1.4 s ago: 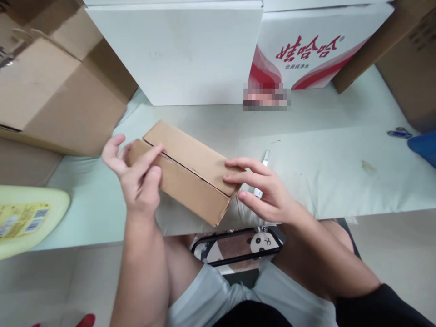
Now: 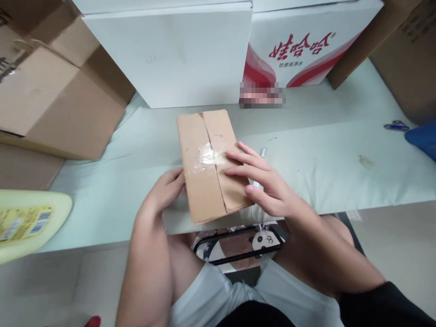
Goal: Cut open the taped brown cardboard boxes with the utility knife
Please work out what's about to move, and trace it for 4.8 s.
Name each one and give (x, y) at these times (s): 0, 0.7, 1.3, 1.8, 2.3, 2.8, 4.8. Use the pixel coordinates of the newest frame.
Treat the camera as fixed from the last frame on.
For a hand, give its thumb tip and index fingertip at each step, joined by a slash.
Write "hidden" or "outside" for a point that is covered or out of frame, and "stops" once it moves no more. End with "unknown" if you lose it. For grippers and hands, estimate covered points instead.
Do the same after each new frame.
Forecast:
small taped brown cardboard box: (211, 166) (206, 167) (226, 168) (228, 167) (228, 167) (231, 168) (210, 147)
white utility knife: (261, 163) (258, 172) (320, 149) (277, 185) (280, 197) (341, 190) hidden
right hand: (242, 191)/(222, 173) (253, 172)/(255, 162) (297, 136)/(290, 136) (249, 172)/(245, 165) (254, 182)/(248, 182) (320, 172)/(300, 165) (246, 161)/(264, 130)

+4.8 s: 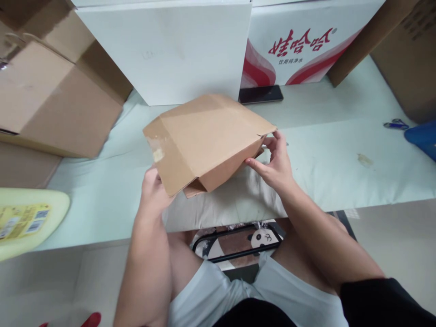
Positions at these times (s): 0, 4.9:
small taped brown cardboard box: (208, 145) (391, 54)
right hand: (245, 159)/(263, 128) (325, 118)/(329, 111)

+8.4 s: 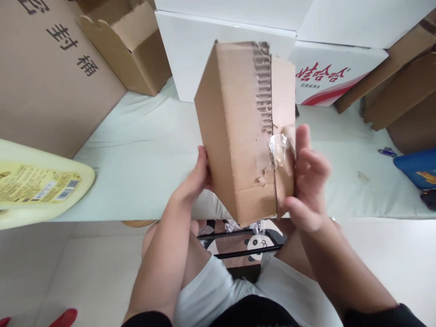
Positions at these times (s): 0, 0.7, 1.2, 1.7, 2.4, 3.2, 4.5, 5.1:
white utility knife: (286, 152) (286, 152) (286, 152) (286, 152) (286, 152) (286, 152) (401, 169) (302, 199)
brown cardboard box with torn surface: (247, 134) (280, 172) (292, 164) (269, 170) (271, 173) (272, 174) (273, 181) (268, 181)
left hand: (199, 142)/(221, 157) (231, 176)/(226, 183) unknown
right hand: (280, 207)/(293, 147) (318, 206)/(291, 168) (292, 201)/(285, 178) (288, 193)/(274, 184) (281, 201)/(271, 194) (277, 198)/(271, 193) (380, 166)/(393, 158) (295, 195)/(287, 197)

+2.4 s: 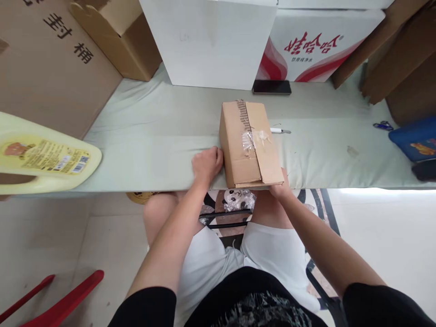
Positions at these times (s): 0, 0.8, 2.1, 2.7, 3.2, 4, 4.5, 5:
white utility knife: (278, 131) (278, 131) (358, 130) (268, 160) (282, 177) (293, 154) stops
brown cardboard box with torn surface: (250, 145) (248, 146) (252, 153) (247, 153) (249, 153) (214, 161) (227, 173) (242, 169)
left hand: (218, 149)/(216, 157) (232, 126)/(235, 118) (264, 106)/(250, 118) (263, 105)/(251, 114) (262, 106)/(251, 115) (175, 125)/(176, 143) (189, 218)/(184, 171) (218, 202)/(197, 176)
right hand: (262, 172)/(256, 169) (260, 170)/(256, 168) (341, 129)/(351, 120) (260, 158)/(252, 159) (275, 170)/(264, 177) (263, 177)/(261, 167) (244, 201)/(243, 191) unknown

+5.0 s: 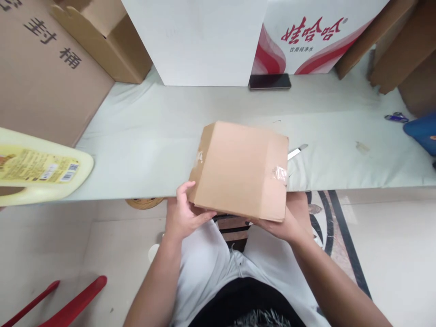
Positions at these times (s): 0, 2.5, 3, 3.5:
brown cardboard box with torn surface: (240, 173) hidden (234, 201) (237, 184)

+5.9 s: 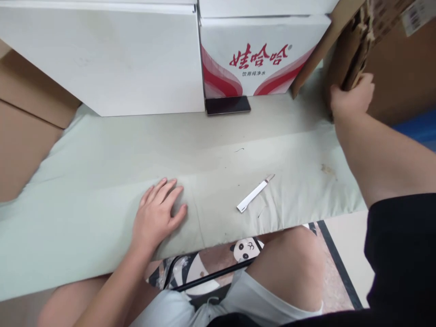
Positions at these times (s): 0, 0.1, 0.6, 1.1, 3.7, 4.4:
small taped brown cardboard box: (346, 50) (345, 55) (330, 58) (321, 71) stops
brown cardboard box with torn surface: (358, 53) (358, 57) (340, 58) (353, 54) stops
brown cardboard box with notched flaps: (24, 141) (24, 141) (24, 141) (24, 141) (143, 220) (169, 200)
left hand: (182, 203)/(181, 190) (182, 202)/(182, 190) (182, 203)/(182, 189) (183, 202)/(184, 189) outside/(28, 213) (107, 193)/(126, 174)
right hand: (328, 90)/(351, 82) (329, 88)/(355, 85) (322, 77)/(331, 71) (288, 127)/(304, 108) (155, 287)/(173, 271) (186, 240)/(160, 217)

